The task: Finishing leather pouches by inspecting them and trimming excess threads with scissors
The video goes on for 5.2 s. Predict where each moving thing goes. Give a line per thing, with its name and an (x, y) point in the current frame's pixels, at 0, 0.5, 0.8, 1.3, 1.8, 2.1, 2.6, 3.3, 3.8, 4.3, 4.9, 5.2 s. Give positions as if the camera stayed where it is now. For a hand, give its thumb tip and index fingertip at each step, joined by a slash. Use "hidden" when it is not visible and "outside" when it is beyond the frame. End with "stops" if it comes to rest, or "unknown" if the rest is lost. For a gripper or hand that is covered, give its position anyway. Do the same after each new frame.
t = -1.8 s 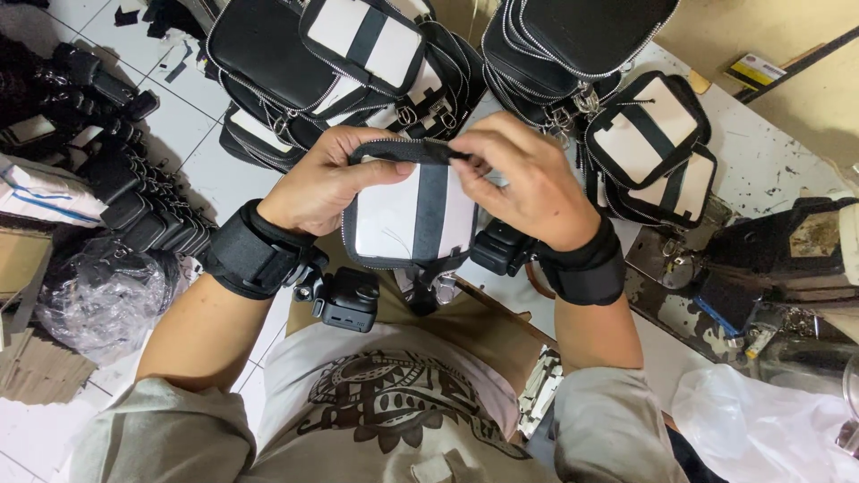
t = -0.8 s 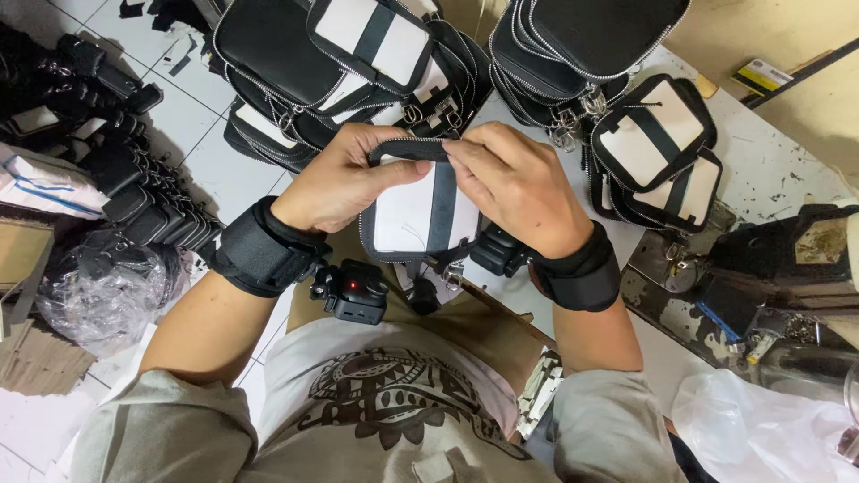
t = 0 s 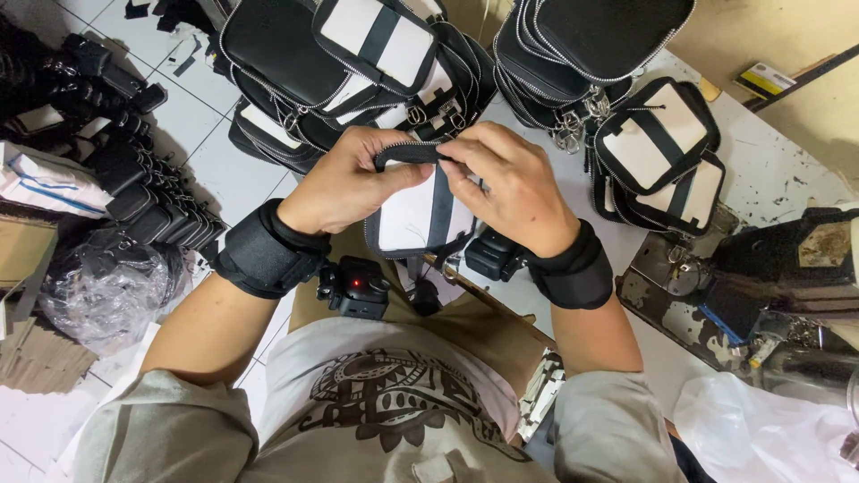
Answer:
black zippered leather pouch with white panel: (420, 201) (421, 202) (421, 203) (422, 206) (421, 204) (420, 204) (421, 204) (429, 135) (431, 91) (423, 88) (383, 55) (381, 58)
left hand: (436, 161)/(447, 151) (441, 161)/(450, 154) (441, 166)/(449, 160) (443, 170)/(454, 163) (438, 167)/(448, 160) (439, 166)/(448, 159) (441, 167)/(450, 158) (414, 156)/(402, 78) (406, 144)/(406, 100) (407, 148)/(399, 107) (365, 108)/(359, 69) (374, 108)/(367, 70)
right hand: (450, 158)/(442, 154) (450, 159)/(446, 157) (455, 157)/(450, 157) (449, 161)/(450, 168) (451, 159)/(447, 162) (449, 159)/(445, 162) (461, 162)/(456, 159) (486, 153)/(494, 151) (477, 146)/(479, 158) (480, 137)/(490, 129) (487, 139)/(504, 112) (529, 135)/(551, 93)

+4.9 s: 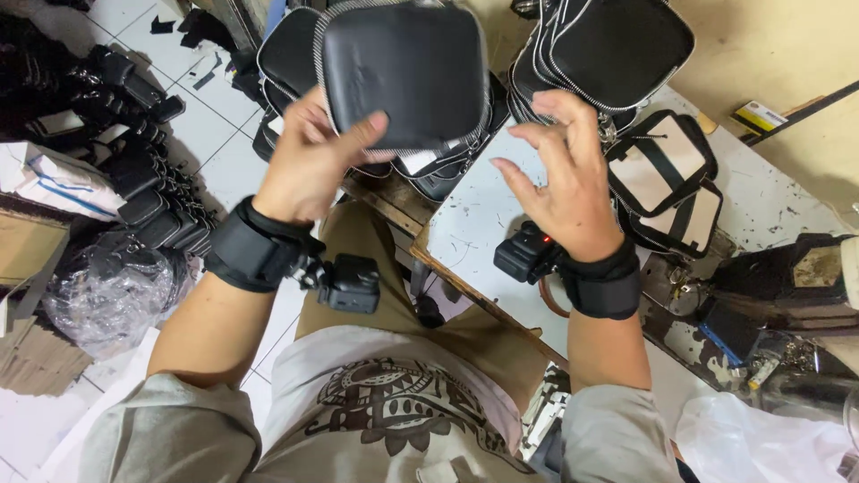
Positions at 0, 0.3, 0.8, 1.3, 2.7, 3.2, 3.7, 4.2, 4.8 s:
black zippered leather pouch with white panel: (403, 76) (401, 79) (626, 98) (641, 68) stops
black zippered leather pouch with white panel: (658, 162) (658, 162) (658, 162) (658, 162) (496, 205) (521, 201) (533, 203) (525, 203) (522, 205)
left hand: (386, 124)/(381, 89) (395, 125)/(389, 90) (467, 172)/(472, 143) (438, 178)/(442, 158) (484, 160)/(490, 166) (485, 173)/(495, 165) (497, 174)/(503, 177) (494, 178)/(499, 185) (503, 170)/(511, 179)
right hand: (498, 158)/(514, 134) (538, 156)/(559, 119) (674, 133)/(690, 115) unknown

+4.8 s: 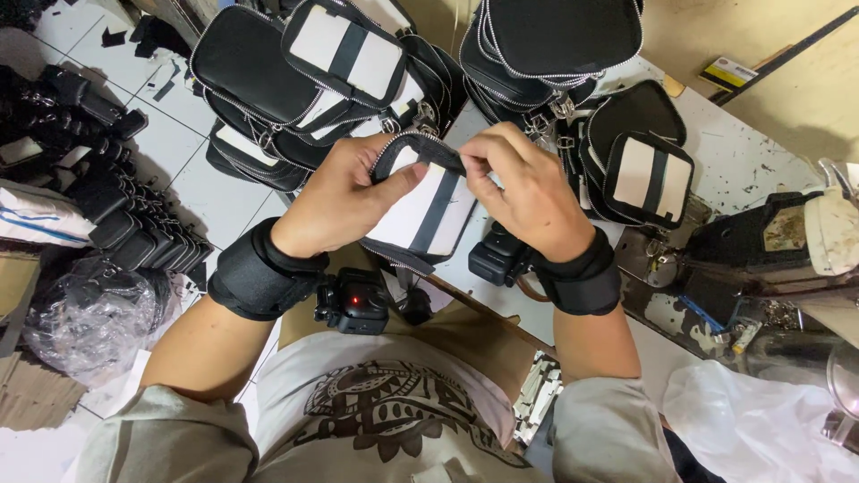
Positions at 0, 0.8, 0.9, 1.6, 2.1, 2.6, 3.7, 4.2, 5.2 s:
left hand: (429, 159)/(437, 169) (431, 156)/(439, 163) (433, 156)/(441, 163) (417, 161)/(421, 164) (426, 161)/(424, 153) (429, 168)/(427, 155) (429, 175)/(431, 158) (427, 177)/(428, 161) (420, 172)/(415, 158)
right hand: (469, 161)/(463, 158) (470, 158)/(467, 156) (465, 164)/(462, 159) (473, 169)/(471, 168) (489, 156)/(477, 149) (467, 164)/(463, 159) (466, 175)/(465, 167) (469, 170)/(463, 169) (472, 166)/(471, 171)

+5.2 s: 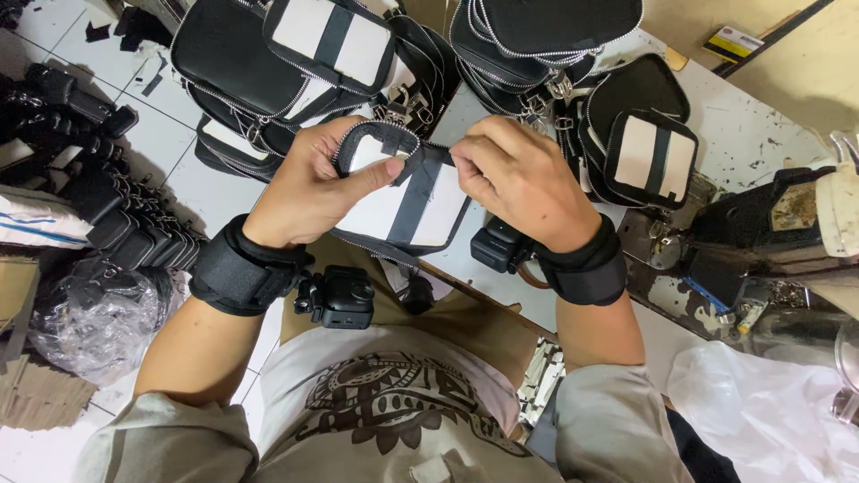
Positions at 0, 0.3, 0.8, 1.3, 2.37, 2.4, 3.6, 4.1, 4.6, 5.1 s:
black zippered leather pouch with white panel: (403, 190) (401, 190) (405, 190) (405, 189) (410, 187) (410, 187) (424, 66) (428, 177) (423, 181) (413, 182)
left hand: (405, 163)/(400, 148) (406, 160)/(399, 142) (402, 157)/(395, 142) (401, 157)/(394, 143) (400, 156)/(404, 141) (400, 157)/(403, 141) (413, 139)/(408, 114) (389, 138)/(391, 128) (399, 161)/(401, 139) (409, 169)/(413, 143)
right hand: (461, 153)/(460, 159) (457, 156)/(456, 156) (469, 145)/(467, 150) (465, 147)/(459, 146) (511, 122)/(511, 132) (502, 128)/(505, 131) (485, 118)/(515, 87) (484, 137)/(475, 116) (482, 148)/(474, 128) (466, 147)/(462, 147)

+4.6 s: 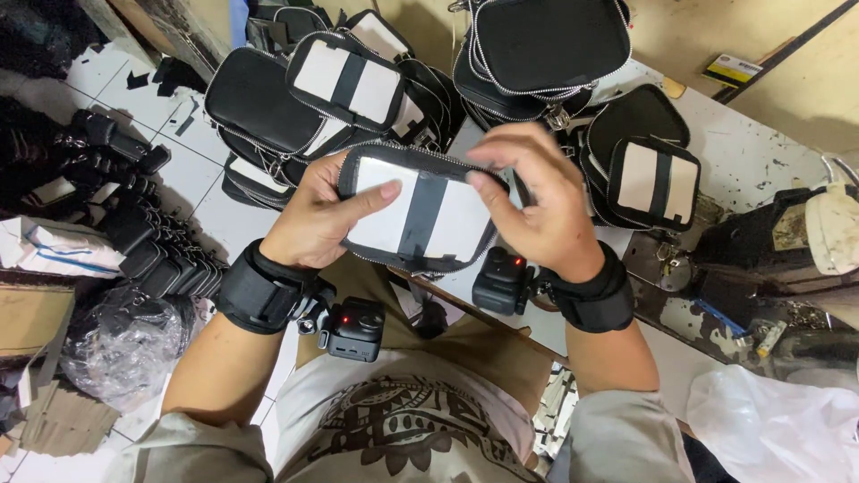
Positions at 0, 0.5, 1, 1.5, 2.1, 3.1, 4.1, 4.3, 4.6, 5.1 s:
black zippered leather pouch with white panel: (421, 208) (412, 209) (410, 211) (407, 213) (405, 215) (405, 215) (405, 214) (407, 213) (405, 214) (413, 213)
left hand: (399, 189)/(401, 169) (408, 197)/(412, 173) (405, 197)/(408, 176) (402, 198)/(404, 177) (398, 192)/(400, 175) (396, 192)/(400, 172) (396, 192)/(398, 170) (396, 193)/(399, 171) (395, 191)/(398, 169) (418, 194)/(419, 175)
right hand: (476, 176)/(467, 158) (461, 175)/(458, 175) (467, 172)/(464, 175) (463, 172)/(461, 175) (459, 176)/(458, 182) (460, 177)/(455, 176) (467, 174)/(462, 174) (460, 177)/(454, 171) (479, 160)/(474, 155) (462, 167)/(444, 146)

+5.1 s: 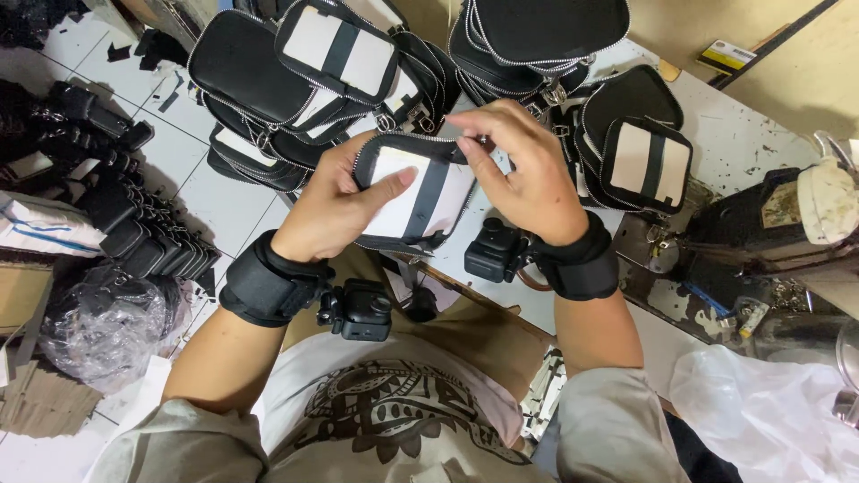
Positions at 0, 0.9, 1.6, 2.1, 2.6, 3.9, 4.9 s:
black zippered leather pouch with white panel: (413, 192) (417, 196) (414, 197) (412, 196) (413, 199) (409, 190) (378, 166)
left hand: (419, 172)/(421, 152) (421, 183)/(424, 162) (421, 181)/(425, 157) (418, 179)/(421, 158) (422, 177)/(425, 156) (414, 173)/(419, 160) (391, 151)/(374, 155)
right hand: (465, 145)/(448, 122) (456, 162)/(449, 163) (454, 155)/(452, 160) (453, 154)/(449, 157) (453, 159)/(454, 163) (454, 147)/(448, 139) (415, 121)/(411, 129)

